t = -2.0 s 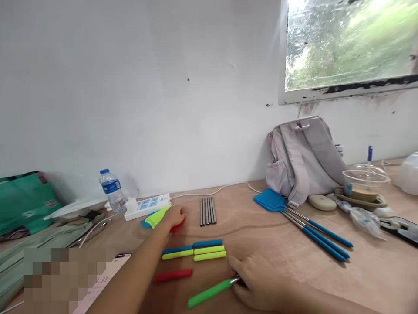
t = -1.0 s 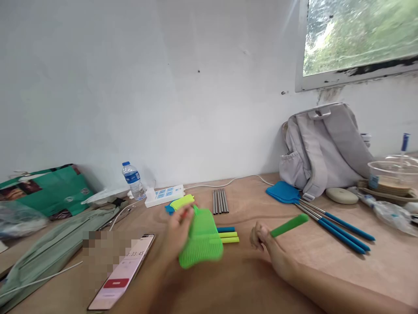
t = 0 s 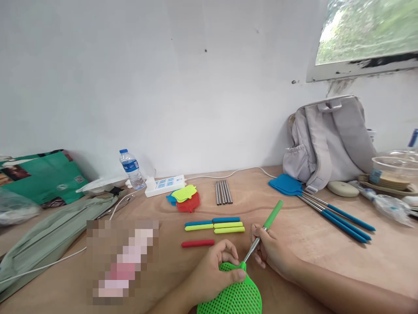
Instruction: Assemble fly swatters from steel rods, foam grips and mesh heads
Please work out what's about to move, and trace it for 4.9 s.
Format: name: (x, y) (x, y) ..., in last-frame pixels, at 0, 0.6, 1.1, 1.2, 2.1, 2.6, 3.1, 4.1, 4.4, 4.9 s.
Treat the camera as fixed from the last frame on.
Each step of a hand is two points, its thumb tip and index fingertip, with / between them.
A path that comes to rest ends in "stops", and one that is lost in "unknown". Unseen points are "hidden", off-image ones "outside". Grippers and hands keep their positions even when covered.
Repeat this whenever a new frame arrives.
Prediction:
steel rod with green grip: (263, 231) (258, 233) (260, 235) (260, 237) (276, 231) (327, 197) (329, 202) stops
green mesh head: (231, 297) (249, 301) (242, 295) (241, 294) (230, 275) (283, 178) stops
yellow foam grip: (229, 230) (229, 230) (229, 230) (229, 230) (229, 230) (229, 230) (229, 230) (233, 243) (233, 245) (236, 245)
steel rod: (229, 191) (229, 191) (229, 191) (229, 191) (229, 191) (229, 191) (229, 191) (262, 208) (283, 239) (281, 241)
left hand: (249, 278)/(235, 260) (258, 284)/(234, 270) (254, 285)/(244, 261) (255, 289)/(247, 262) (223, 241)/(228, 253) (232, 250)/(226, 253) (208, 241)/(211, 239) (229, 250)/(235, 244) (230, 249)/(234, 247) (233, 251)/(239, 248)
right hand: (251, 229)/(255, 240) (248, 235)/(240, 249) (259, 209)/(260, 217) (263, 203)/(265, 214) (288, 201)/(294, 211) (330, 201)/(353, 207) (269, 221)/(263, 219) (254, 217)/(251, 218) (263, 243)/(262, 245) (258, 249)/(250, 240)

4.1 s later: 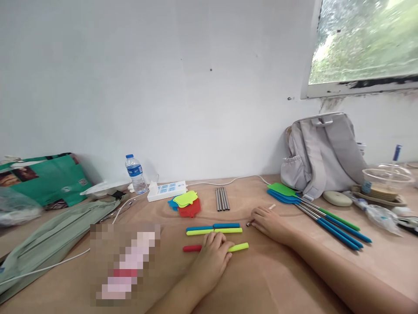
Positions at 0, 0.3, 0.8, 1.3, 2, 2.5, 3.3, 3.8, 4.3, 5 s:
yellow foam grip: (233, 249) (233, 250) (237, 251) (244, 274) (238, 262) (233, 271) (242, 261) (271, 221) (281, 217) (274, 216)
steel rod: (261, 215) (282, 245) (281, 247) (270, 262) (258, 254) hidden hidden hidden (261, 238) (258, 242)
yellow mesh head: (185, 199) (185, 199) (185, 199) (185, 199) (185, 199) (185, 199) (192, 200) (196, 208) (238, 290) (237, 296)
left hand: (230, 255)/(236, 249) (231, 254)/(235, 252) (234, 255)/(239, 252) (249, 278)/(251, 276) (240, 266)/(240, 269) (189, 203)/(197, 192) (196, 211)/(201, 214) (186, 195)/(187, 189) (252, 269)/(239, 260) (253, 272)/(240, 263)
right hand: (254, 223)/(251, 225) (263, 248)/(262, 251) (258, 254)/(250, 245) (256, 278)/(245, 266) (262, 257)/(253, 253) (250, 266)/(239, 260) (259, 253)/(244, 249) (260, 227)/(256, 222) (271, 220)/(269, 229) (262, 220)/(263, 229)

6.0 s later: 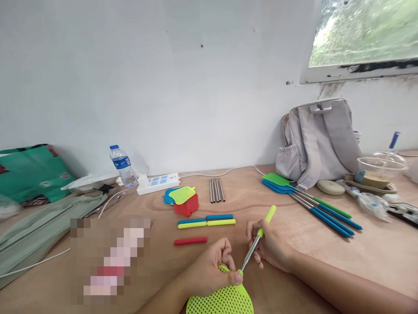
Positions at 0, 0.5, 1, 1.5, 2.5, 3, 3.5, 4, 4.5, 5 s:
yellow foam grip: (267, 221) (266, 222) (276, 233) (265, 238) (323, 191) (331, 207) stops
steel rod: (251, 251) (251, 254) (254, 261) (250, 262) (299, 182) (301, 190) stops
yellow mesh head: (221, 299) (221, 302) (215, 303) (219, 297) (267, 171) (276, 176) stops
yellow foam grip: (221, 222) (221, 222) (221, 222) (221, 222) (221, 222) (221, 222) (223, 225) (225, 232) (228, 233) (232, 233)
steel rod: (222, 189) (222, 189) (222, 189) (222, 189) (222, 189) (222, 189) (241, 204) (266, 223) (271, 236) (270, 230)
left hand: (247, 284)/(227, 261) (247, 284)/(226, 262) (243, 289)/(225, 263) (244, 296)/(225, 265) (195, 220)/(193, 222) (204, 229)/(211, 221) (213, 233)/(222, 226) (217, 233)/(224, 231) (219, 234)/(225, 232) (223, 236)/(228, 235)
right hand: (251, 225)/(250, 237) (250, 225)/(249, 238) (270, 228)/(274, 226) (263, 240)/(256, 242) (316, 192)/(307, 186) (274, 207)/(265, 201) unknown

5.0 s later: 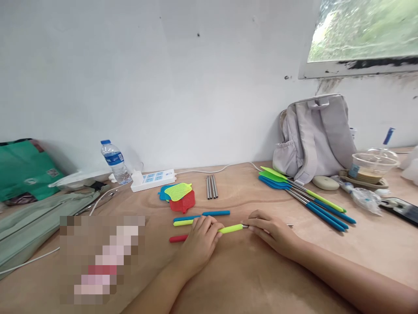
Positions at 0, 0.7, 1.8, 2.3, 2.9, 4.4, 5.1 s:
yellow foam grip: (229, 229) (227, 232) (239, 261) (276, 276) (314, 241) (289, 219) (296, 219)
steel rod: (266, 226) (256, 227) (257, 239) (267, 242) (272, 227) (254, 227) (259, 230)
yellow mesh head: (178, 191) (178, 191) (178, 191) (178, 191) (179, 201) (210, 237) (214, 241)
left hand: (219, 233)/(224, 232) (219, 236)/(224, 235) (183, 220)/(192, 212) (166, 217)/(180, 200) (169, 211)/(177, 207) (202, 216)/(199, 216) (208, 220)/(201, 213)
right hand: (253, 228)/(241, 224) (258, 232)/(260, 236) (257, 242)/(255, 243) (251, 245)/(266, 245) (263, 221)/(266, 234) (265, 217)/(263, 223) (269, 218)/(267, 225)

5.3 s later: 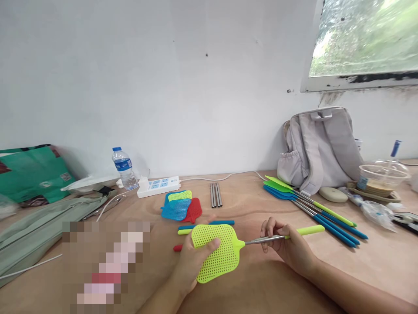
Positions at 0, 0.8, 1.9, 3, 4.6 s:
yellow foam grip: (305, 231) (300, 236) (285, 227) (290, 244) (313, 209)
steel rod: (265, 240) (280, 259) (260, 240) (253, 239) (293, 196)
yellow mesh head: (216, 252) (237, 286) (220, 260) (206, 236) (271, 179)
left hand: (221, 238)/(213, 217) (250, 292)/(251, 266) (229, 251)/(225, 228) (189, 223)/(207, 221) (198, 226)/(209, 232)
right hand: (276, 230)/(274, 237) (281, 240)/(282, 256) (276, 209)/(287, 225) (280, 247)/(273, 243) (303, 206)/(297, 198)

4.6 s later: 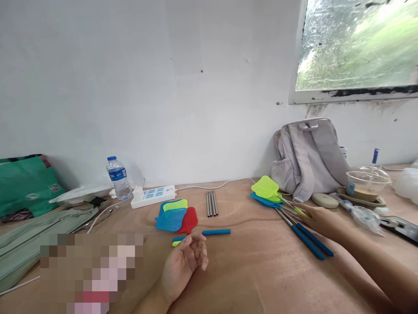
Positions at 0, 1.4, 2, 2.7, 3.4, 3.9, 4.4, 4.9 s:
yellow foam grip: (306, 215) (319, 223) stops
blue foam grip: (216, 232) (212, 230) (213, 235) (216, 238) (223, 244) (234, 274) (233, 278) (223, 269)
steel rod: (216, 203) (216, 203) (214, 203) (234, 209) (269, 234) (275, 262) (275, 265) (257, 258)
red foam grip: (184, 259) (184, 259) (171, 278) (172, 270) stops
left hand: (193, 236)/(204, 242) (166, 232)/(174, 226) (217, 254)/(223, 244) (209, 242)/(218, 238) (216, 250)/(224, 244) (231, 282)/(236, 278) unknown
right hand: (297, 213)/(291, 204) (217, 235)/(209, 232) (218, 211)/(215, 213) (239, 210)/(240, 211) (259, 226)/(251, 237) (249, 251)/(233, 256) (247, 263)/(231, 267) (253, 246)/(254, 257)

